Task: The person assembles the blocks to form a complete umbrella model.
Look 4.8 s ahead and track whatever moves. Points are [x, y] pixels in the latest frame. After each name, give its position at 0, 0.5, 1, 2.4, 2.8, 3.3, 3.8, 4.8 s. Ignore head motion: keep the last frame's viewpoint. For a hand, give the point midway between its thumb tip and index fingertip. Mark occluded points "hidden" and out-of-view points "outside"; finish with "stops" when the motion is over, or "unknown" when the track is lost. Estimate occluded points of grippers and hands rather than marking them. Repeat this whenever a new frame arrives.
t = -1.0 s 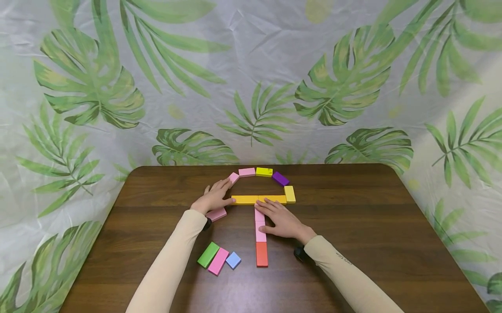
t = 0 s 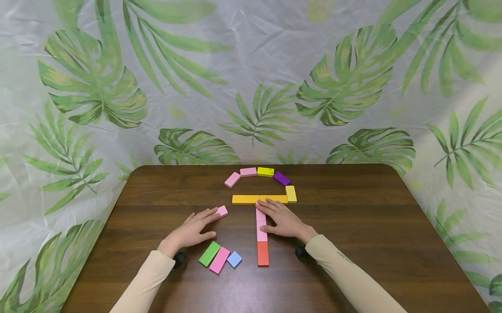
light pink block: [219, 213] [219, 210] [222, 202] [228, 194] stops
left hand: [222, 223] [222, 220] [227, 211] [238, 201] [236, 194] stops

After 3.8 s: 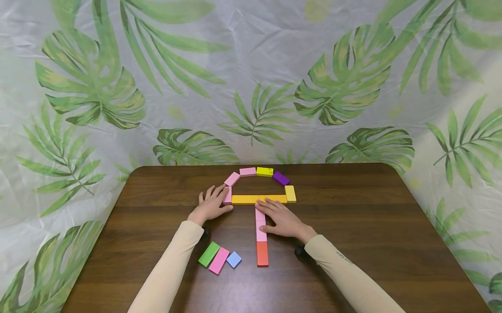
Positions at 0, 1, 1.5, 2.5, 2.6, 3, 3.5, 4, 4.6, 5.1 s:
small blue square block: [234, 259] [234, 259] [234, 259] [234, 259] [234, 259] [235, 259] [229, 238] stops
bright pink block: [219, 261] [219, 261] [219, 261] [219, 261] [219, 261] [219, 261] [219, 261] [219, 261] [223, 262] [233, 268]
left hand: [235, 196] [237, 194] [234, 194] [230, 248] [233, 257] [236, 265] [231, 248] [226, 259] [230, 262] [240, 271]

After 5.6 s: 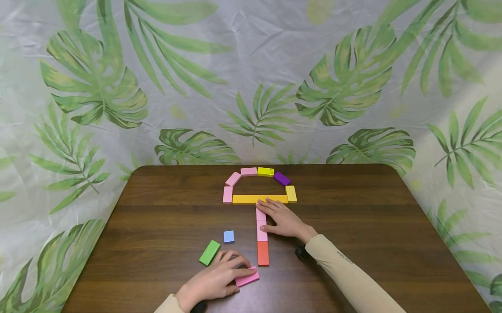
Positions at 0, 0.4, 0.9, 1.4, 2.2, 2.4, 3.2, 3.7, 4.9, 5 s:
green block: [209, 253] [209, 253] [209, 253] [209, 253] [209, 253] [210, 254] [210, 256] [222, 263] [228, 269] [228, 269]
left hand: [251, 276] [254, 276] [255, 275] [255, 275] [252, 273] [239, 262] [220, 258] [229, 262] [238, 278] [238, 278]

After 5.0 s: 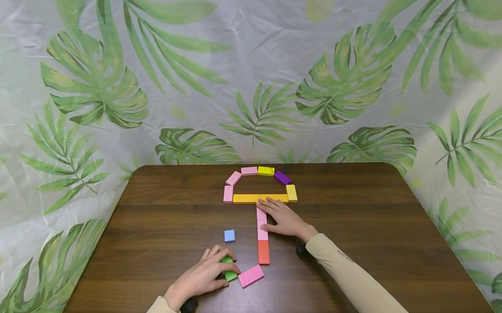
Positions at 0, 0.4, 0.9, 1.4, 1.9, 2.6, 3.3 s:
small blue square block: [230, 236] [230, 236] [230, 236] [230, 236] [230, 235] [226, 243] [225, 246]
left hand: [239, 277] [239, 276] [238, 272] [235, 260] [234, 239] [232, 244] [230, 251]

